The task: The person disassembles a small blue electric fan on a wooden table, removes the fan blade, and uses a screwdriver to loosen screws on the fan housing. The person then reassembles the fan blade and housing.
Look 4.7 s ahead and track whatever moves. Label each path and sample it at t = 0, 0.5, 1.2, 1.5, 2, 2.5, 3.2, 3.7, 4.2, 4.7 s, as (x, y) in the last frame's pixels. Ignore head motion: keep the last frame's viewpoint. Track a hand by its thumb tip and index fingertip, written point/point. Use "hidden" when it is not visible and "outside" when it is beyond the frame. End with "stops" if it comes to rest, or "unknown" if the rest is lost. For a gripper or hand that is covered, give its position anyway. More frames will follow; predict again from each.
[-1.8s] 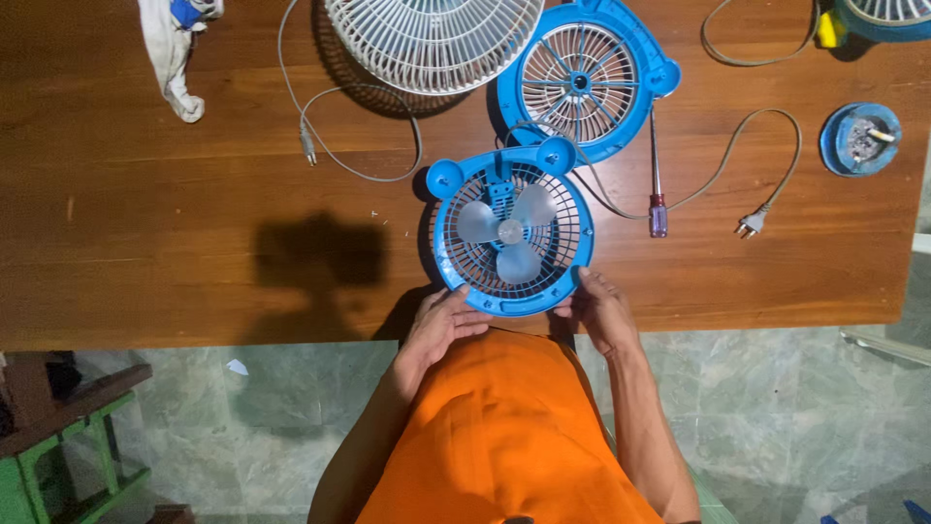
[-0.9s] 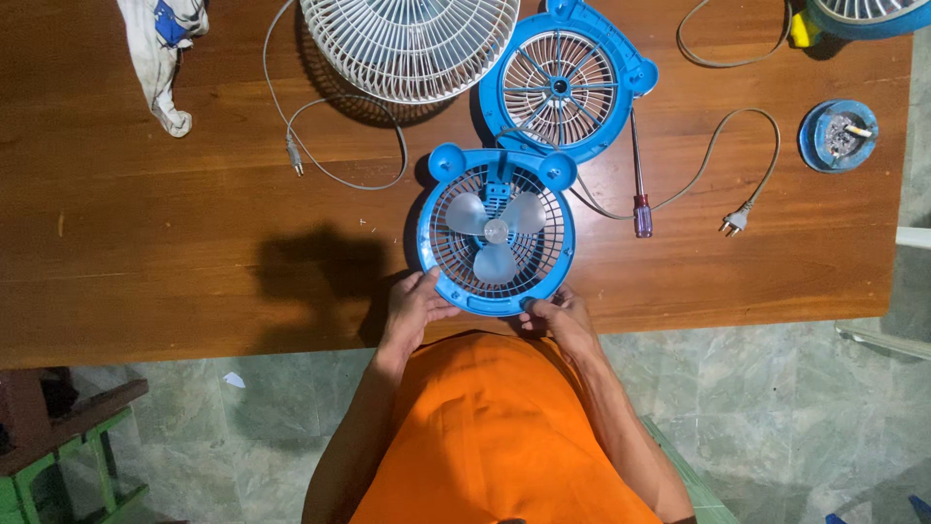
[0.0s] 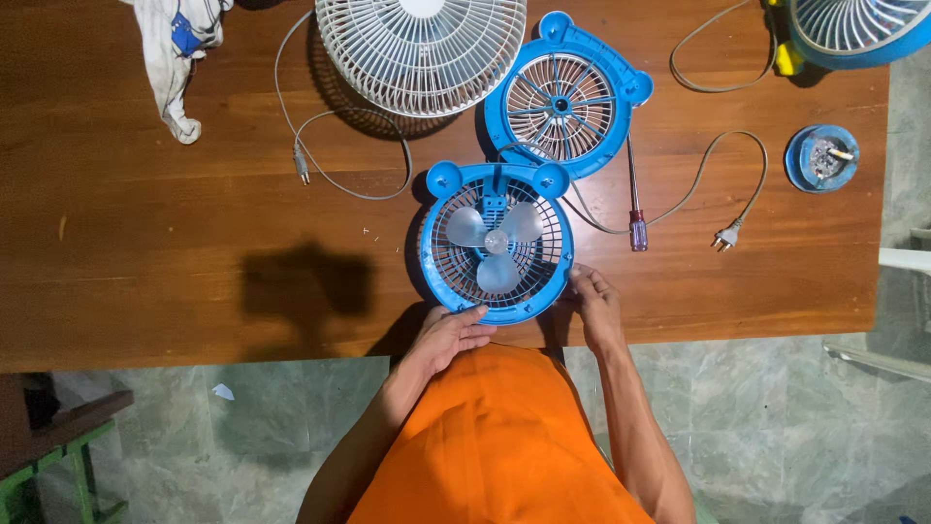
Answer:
blue fan housing with motor: (496, 243) (495, 245) (489, 240) (487, 241) (481, 239) stops
left hand: (482, 309)/(485, 306) (479, 309)/(480, 309) (567, 306)/(564, 255) (559, 296)/(561, 248) (555, 290)/(556, 251) (548, 293)/(549, 253) (552, 284)/(551, 247) (546, 285)/(547, 252) stops
right hand: (576, 273)/(566, 271) (577, 262)/(567, 261) (573, 257)/(562, 256) (571, 256)/(558, 255) (562, 254)/(549, 255) (564, 253)/(550, 253) (563, 249)/(548, 249) stops

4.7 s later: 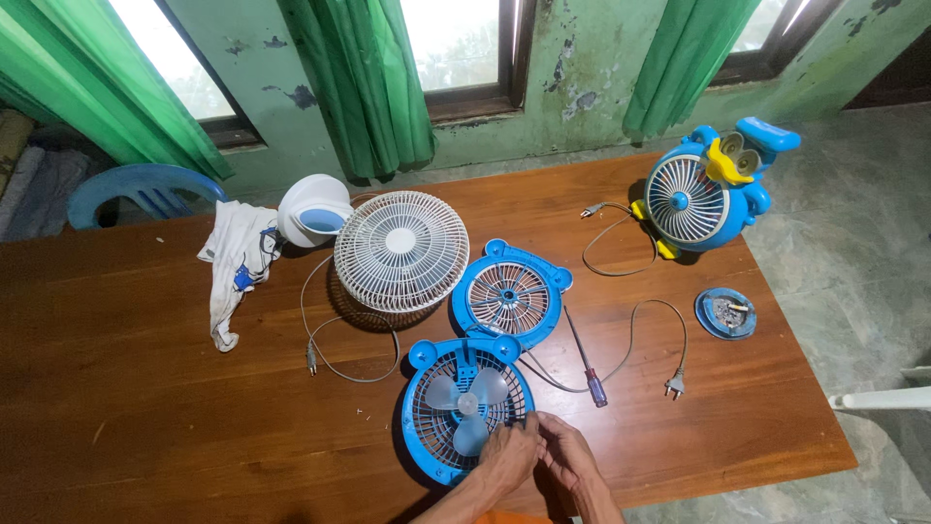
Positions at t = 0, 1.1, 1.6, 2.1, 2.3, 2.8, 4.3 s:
purple-handled screwdriver: (586, 362) (586, 362) (586, 362) (586, 362) (586, 362) (586, 362) (594, 332)
right hand: (543, 414)/(531, 413) (546, 422)/(535, 420) (543, 411)/(539, 418) (539, 421)/(531, 429) (538, 417)/(529, 421) (539, 412)/(526, 416) (601, 336)/(607, 327)

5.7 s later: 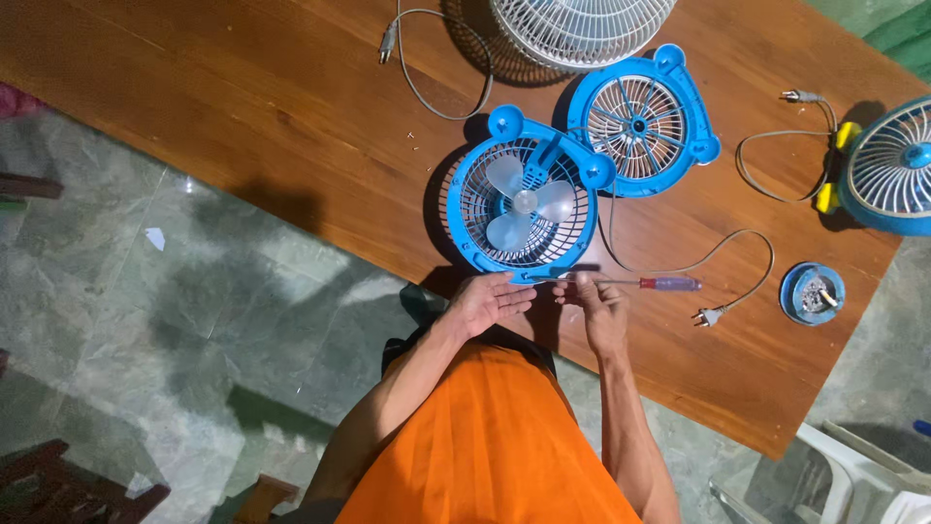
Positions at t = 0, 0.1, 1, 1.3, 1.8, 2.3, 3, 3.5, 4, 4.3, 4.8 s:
purple-handled screwdriver: (626, 282) (628, 273) (618, 258) (619, 259) (615, 257) (614, 259) (636, 272) (652, 291) (656, 274) (646, 261) (670, 276)
left hand: (504, 273)/(513, 276) (506, 273)/(517, 276) (507, 271)/(521, 272) (509, 270)/(522, 273) (509, 269)/(525, 271) (510, 270)/(522, 271) (521, 276)/(529, 272) (531, 289)/(533, 281) (438, 236)/(437, 231) (417, 177)/(414, 171) (403, 168)/(401, 162)
right hand: (582, 274)/(571, 277) (585, 270)/(574, 274) (575, 260)/(567, 264) (577, 260)/(568, 266) (571, 260)/(563, 263) (568, 259)/(562, 264) (605, 266)/(592, 269) (623, 282)/(609, 286) (627, 260)/(615, 266) (618, 248)/(606, 252) (641, 261)/(626, 272)

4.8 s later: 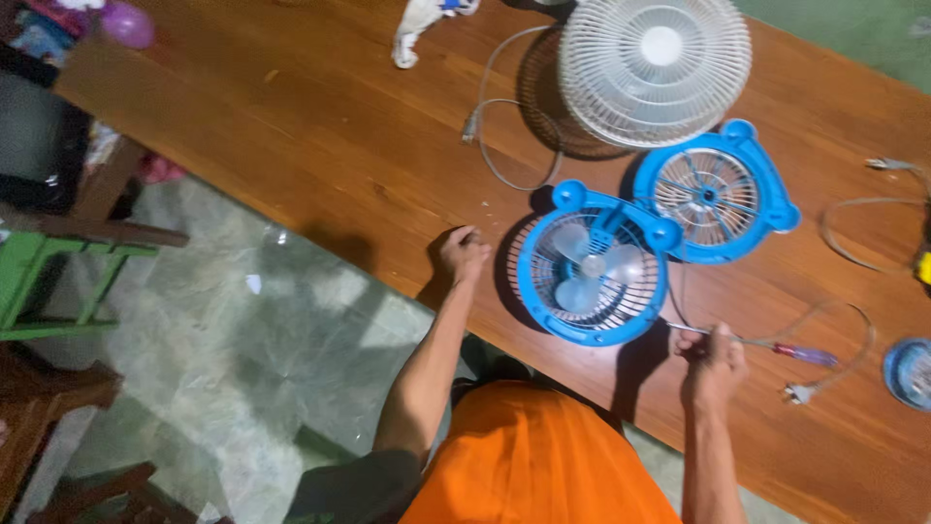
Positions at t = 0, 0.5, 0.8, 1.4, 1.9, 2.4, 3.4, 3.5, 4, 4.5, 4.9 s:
blue fan housing with motor: (592, 269) (592, 269) (592, 269) (602, 263) stops
purple-handled screwdriver: (759, 344) (770, 325) (779, 307) (773, 282) (767, 280) (763, 272) (752, 264) (752, 272) (743, 308) stops
left hand: (476, 229)/(474, 224) (614, 327)/(617, 330) (675, 333)/(678, 328) (654, 312)/(658, 309) (655, 314)/(661, 311) (653, 312)/(662, 309) (655, 314)/(657, 304) (654, 315)/(658, 305) (644, 311)/(653, 308) (642, 313)/(650, 312) (655, 336)/(659, 339)
right hand: (724, 326)/(708, 336) (728, 309)/(710, 307) (728, 296)/(710, 297) (723, 285)/(707, 293) (719, 285)/(705, 292) (714, 284)/(702, 286) (724, 268)/(705, 277) (729, 273)/(709, 283) (725, 306)/(710, 313) (722, 311)/(709, 318) (718, 314)/(704, 322)

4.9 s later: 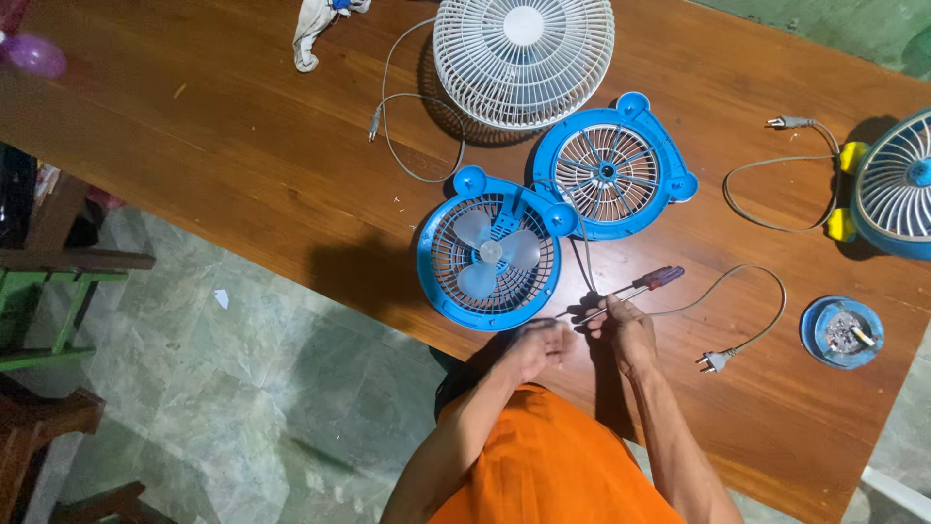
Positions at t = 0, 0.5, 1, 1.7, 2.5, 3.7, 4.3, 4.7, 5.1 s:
purple-handled screwdriver: (633, 294) (617, 290) (605, 284) (599, 300) (594, 299) (569, 289) (571, 288) stops
left hand: (562, 323)/(569, 325) (490, 345)/(500, 348) (392, 270)/(400, 273) (400, 220)/(402, 221) (405, 217)/(407, 216) (423, 213)/(427, 212) (463, 239)/(463, 231) (466, 241)/(465, 234) (469, 246)/(464, 244)
right hand: (613, 296)/(602, 305) (595, 306)/(589, 321) (581, 302)/(576, 318) (568, 322)/(569, 324) (571, 316)/(573, 322) (551, 314)/(554, 316) (553, 309)/(558, 320) (558, 309)/(563, 319) (563, 313)/(569, 317)

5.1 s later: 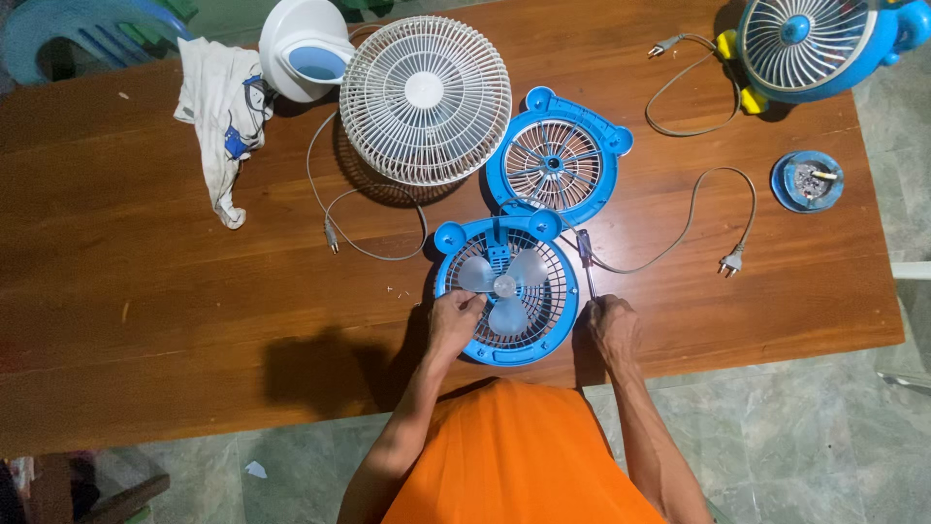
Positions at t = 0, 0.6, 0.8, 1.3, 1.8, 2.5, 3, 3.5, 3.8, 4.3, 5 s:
left hand: (483, 296)/(475, 296) (487, 296)/(487, 309) (494, 292)/(495, 296) (498, 290)/(496, 289) (503, 287)/(502, 286) (508, 291)/(510, 291) (507, 296)/(507, 294) stops
right hand: (593, 302)/(599, 302) (595, 293)/(596, 291) (558, 291)/(552, 290) (526, 298)/(521, 298) (522, 296)/(513, 302) (519, 291)/(510, 295) stops

